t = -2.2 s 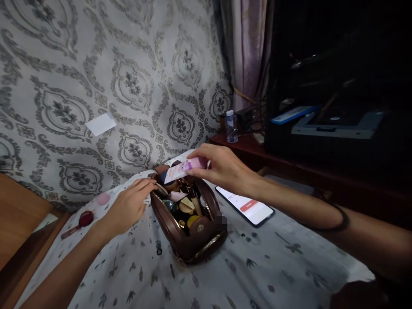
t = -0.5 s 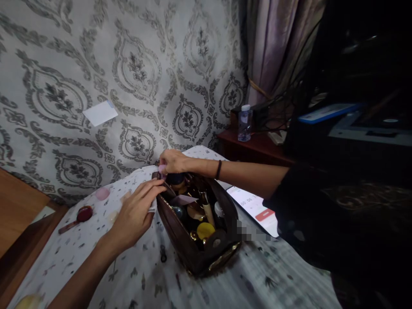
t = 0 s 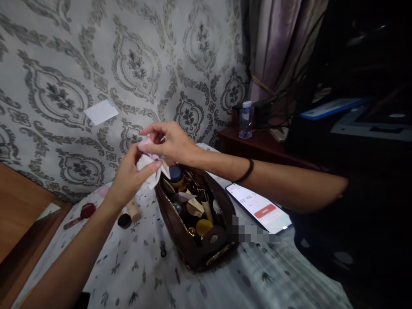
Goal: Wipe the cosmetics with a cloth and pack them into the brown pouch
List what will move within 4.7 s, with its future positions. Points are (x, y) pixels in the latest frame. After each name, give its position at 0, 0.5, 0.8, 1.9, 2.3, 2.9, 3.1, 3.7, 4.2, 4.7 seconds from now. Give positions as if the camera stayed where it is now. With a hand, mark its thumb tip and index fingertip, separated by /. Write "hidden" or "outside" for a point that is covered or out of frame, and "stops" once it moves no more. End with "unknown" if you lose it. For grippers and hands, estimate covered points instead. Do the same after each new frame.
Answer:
white and pink cosmetic tube: (151, 149) (171, 150) (178, 151) (164, 170) hidden hidden hidden hidden hidden hidden
white wiping cloth: (153, 170) (156, 173) (162, 181) (158, 185) (158, 184) (158, 182) (157, 180) (153, 177) (150, 178) (149, 185)
left hand: (161, 161)/(154, 147) (167, 156)/(165, 161) (168, 176)/(166, 181) (164, 181)/(160, 190) (163, 179)/(158, 190) (162, 176)/(164, 184) (159, 174)/(164, 180) (155, 172)/(163, 174) (150, 173)/(156, 174) (148, 174)/(155, 175)
right hand: (140, 145)/(141, 136) (176, 148)/(180, 145) (180, 145)/(183, 142) (163, 161)/(163, 163) (159, 177)/(161, 177) (153, 169)/(158, 167) (154, 174)/(158, 171) (158, 178)/(158, 180) (168, 174)/(167, 179) (177, 183)/(175, 181)

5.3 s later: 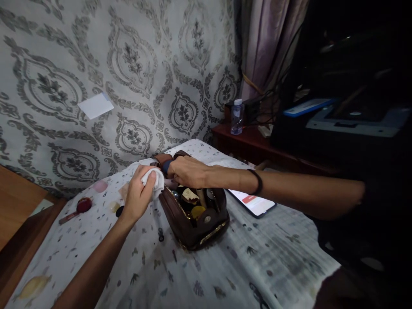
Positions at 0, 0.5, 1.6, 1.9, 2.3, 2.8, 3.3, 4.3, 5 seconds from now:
white wiping cloth: (154, 179) (159, 179) (129, 222) (113, 233) (110, 238) (106, 245) (101, 254) (120, 266) (124, 257)
red jar with gold lid: (84, 205) (84, 205) (84, 205) (84, 205) (84, 205) (88, 201) (114, 225) (139, 255) (140, 256)
left hand: (155, 171)/(161, 172) (159, 171)/(165, 171) (129, 215)/(135, 209) (108, 223)/(114, 218) (87, 203)/(82, 200) (92, 204)/(90, 201) (112, 232)/(117, 215) (115, 263)/(124, 250) (127, 267)/(130, 262)
right hand: (178, 177)/(174, 180) (170, 183)/(167, 185) (167, 186)/(170, 191) (168, 178)/(165, 178) (133, 279)/(112, 292) (140, 268)/(129, 274) (125, 252)/(132, 233) (140, 271)/(133, 241) (138, 274)/(132, 242)

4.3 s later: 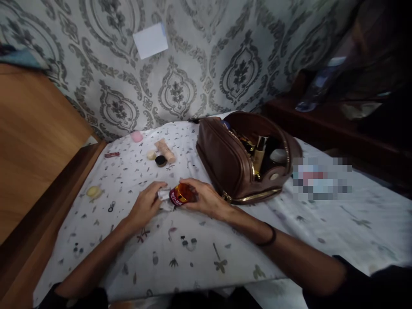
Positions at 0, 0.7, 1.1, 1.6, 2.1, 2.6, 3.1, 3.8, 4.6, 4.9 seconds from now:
white wiping cloth: (165, 198) (173, 191) (177, 197) (168, 189) (162, 197) (166, 205) (172, 204) (165, 208) (160, 201) (170, 198)
red jar with gold lid: (181, 195) (181, 196) (187, 198) (178, 200) (180, 195) (183, 191) (182, 192) (179, 205) (177, 202) (181, 198)
left hand: (161, 195)/(168, 187) (175, 199)/(177, 196) (171, 205)/(180, 204) (166, 197)/(173, 187) (166, 195)/(166, 192) (171, 203)/(173, 200) (171, 207)/(178, 204) (167, 203)/(172, 201) (164, 197)/(170, 195) (171, 209)/(177, 207)
right hand: (182, 206)/(177, 183) (179, 208)/(175, 184) (176, 205)/(175, 196) (175, 210)/(173, 193) (178, 204)/(177, 189) (178, 200)/(180, 184) (181, 201)/(176, 183) (181, 209)/(167, 193) (178, 210)/(173, 193) (176, 210)/(174, 187)

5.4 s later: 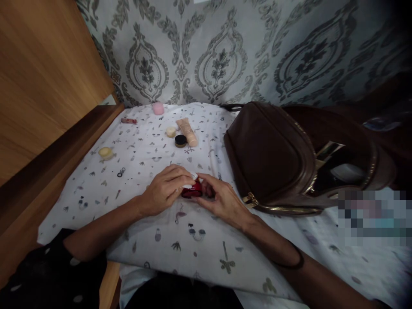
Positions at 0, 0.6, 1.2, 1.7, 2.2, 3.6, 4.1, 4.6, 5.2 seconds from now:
white wiping cloth: (191, 180) (187, 182) (180, 180) (185, 179) (182, 180) (187, 179) (202, 181) (202, 181) (191, 179)
red jar with gold lid: (192, 190) (193, 188) (196, 188) (197, 185) (199, 178) (200, 183) (206, 172) (205, 174) (206, 181)
left hand: (185, 183)/(197, 186) (184, 183)/(195, 184) (182, 178)/(190, 178) (184, 181)/(193, 180) (184, 176)/(189, 172) (182, 180)/(192, 180) (199, 201)/(204, 201) (202, 204)/(207, 203) (182, 182)/(195, 183)
right hand: (191, 196)/(192, 177) (190, 199)/(194, 177) (194, 196)/(192, 177) (195, 190)/(196, 178) (200, 184)/(205, 169) (203, 179)/(199, 171) (208, 172)/(197, 175) (210, 168)/(193, 172) (196, 193)/(198, 166)

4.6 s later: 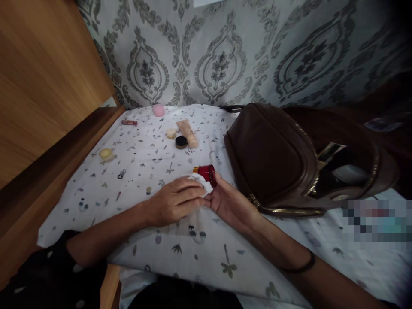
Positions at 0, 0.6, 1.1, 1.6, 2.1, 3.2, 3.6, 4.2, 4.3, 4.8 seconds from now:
white wiping cloth: (202, 183) (192, 180) (195, 188) (195, 188) (217, 179) (306, 143) (299, 143) (300, 140) (293, 137) (191, 143)
red jar with gold lid: (206, 175) (206, 183) (207, 191) (210, 187) (213, 187) (313, 120) (283, 131) (288, 131) stops
left hand: (202, 206)/(207, 205) (183, 184)/(196, 185) (186, 192)/(201, 195) (186, 195)/(202, 195) (214, 184)/(233, 181) (322, 134)/(324, 142) (319, 134)/(317, 141) (323, 130)/(318, 135) (315, 124)/(316, 125) (196, 139)/(199, 141)
right hand: (211, 170)/(193, 174) (197, 194)/(198, 167) (196, 200)/(200, 185) (199, 193)/(201, 178) (208, 198)/(215, 180) (322, 132)/(334, 106) (299, 132)/(285, 122) unknown

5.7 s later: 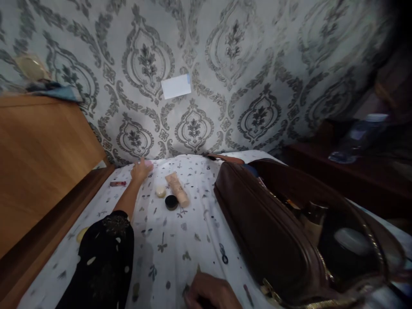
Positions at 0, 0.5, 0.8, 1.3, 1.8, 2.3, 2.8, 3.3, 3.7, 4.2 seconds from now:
white wiping cloth: hidden hidden hidden (179, 299) (174, 293) (195, 277) (192, 272) (182, 259) (176, 259) (178, 267)
small pink jar: (148, 165) (147, 184) (145, 202) (191, 269) (189, 270) (207, 283) (205, 281) (189, 277) (188, 272) (192, 273)
left hand: (153, 165)/(144, 160) (152, 171)/(148, 168) (153, 200)/(145, 200) (192, 264)/(182, 233) (165, 293)/(175, 291) (187, 285)/(195, 286) (185, 271)/(187, 283) (175, 263)/(185, 263) (178, 269)/(181, 261) (183, 282)/(184, 275)
right hand: (187, 300)/outside (186, 301)/outside (186, 292)/(188, 301) (182, 291)/(188, 247) (190, 285)/(191, 249) (193, 284)/(189, 260) (196, 284)/(187, 255) (194, 287)/(186, 255) (191, 286)/(188, 251) (190, 285)/(188, 253)

